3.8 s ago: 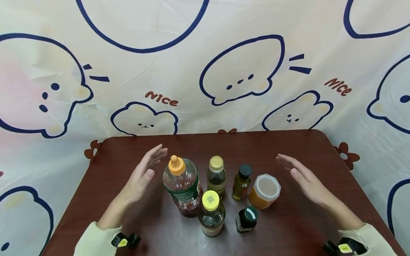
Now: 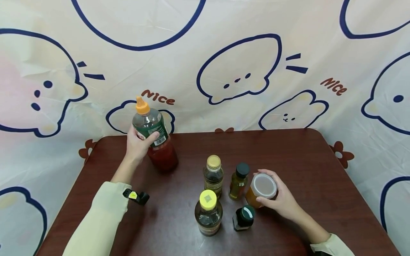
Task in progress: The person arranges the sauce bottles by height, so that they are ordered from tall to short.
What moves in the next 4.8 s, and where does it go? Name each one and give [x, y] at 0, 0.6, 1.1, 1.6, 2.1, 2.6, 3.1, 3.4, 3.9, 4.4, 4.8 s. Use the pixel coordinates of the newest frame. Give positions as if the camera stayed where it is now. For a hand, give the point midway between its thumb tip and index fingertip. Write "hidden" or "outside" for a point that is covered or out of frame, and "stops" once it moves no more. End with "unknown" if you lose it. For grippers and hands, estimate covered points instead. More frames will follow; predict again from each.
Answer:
large red sauce squeeze bottle with orange nozzle: [154, 137] [152, 130] [147, 129] stops
left hand: [149, 124] [147, 117] [142, 116] [141, 116] [141, 117] [129, 118] [120, 131] [124, 140] [135, 152] [152, 166] [168, 179]

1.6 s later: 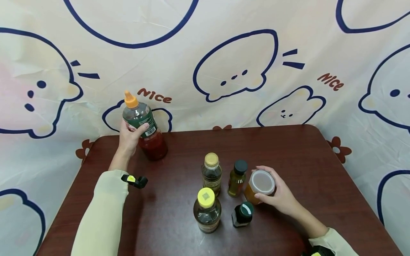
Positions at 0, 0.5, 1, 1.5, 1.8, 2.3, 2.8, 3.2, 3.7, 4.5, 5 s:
left hand: [138, 115] [138, 116] [125, 117] [116, 130] [121, 140] [132, 151] [149, 166] [166, 178] [188, 189] [212, 203] [217, 211]

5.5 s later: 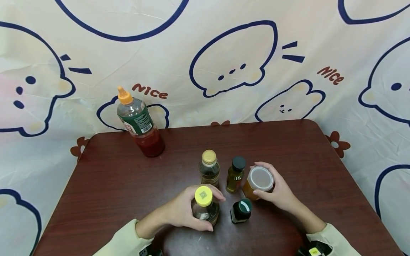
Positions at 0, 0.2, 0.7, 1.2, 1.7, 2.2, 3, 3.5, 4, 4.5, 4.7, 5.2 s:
dark sauce bottle with bright yellow cap and red-yellow label: [205, 209] [205, 209] [205, 209] [198, 203] [182, 193] [169, 172] [171, 147] [174, 139] [177, 133] [179, 129] stops
left hand: [213, 213] [213, 214] [213, 214] [205, 207] [189, 195] [176, 172] [176, 144] [177, 134] [180, 127] [182, 123] stops

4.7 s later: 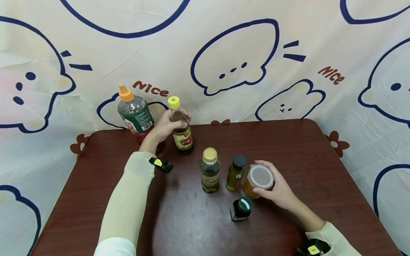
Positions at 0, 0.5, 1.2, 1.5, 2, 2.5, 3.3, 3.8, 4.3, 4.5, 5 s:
left hand: [183, 120] [184, 118] [182, 114] [182, 115] [181, 110] [175, 109] [166, 121] [161, 136] [166, 150] [170, 153] [193, 160]

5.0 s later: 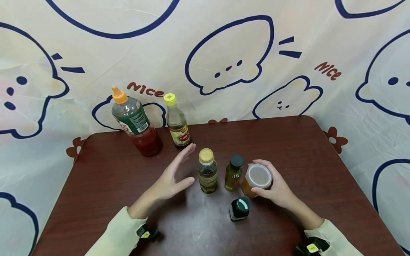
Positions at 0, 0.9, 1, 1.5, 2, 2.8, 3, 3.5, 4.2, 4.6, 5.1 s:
olive oil bottle with gold cap: [208, 171] [208, 171] [208, 171] [207, 171] [207, 171] [206, 164] [206, 159] [206, 142] [208, 132] [208, 128] [208, 125]
left hand: [190, 161] [211, 163] [211, 163] [214, 168] [214, 170] [212, 163] [212, 158] [212, 139] [212, 126] [211, 123] [212, 118]

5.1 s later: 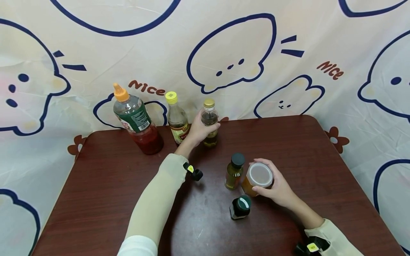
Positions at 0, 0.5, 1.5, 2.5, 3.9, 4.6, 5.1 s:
left hand: [213, 117] [212, 115] [208, 112] [199, 125] [223, 158] [234, 164] [235, 166]

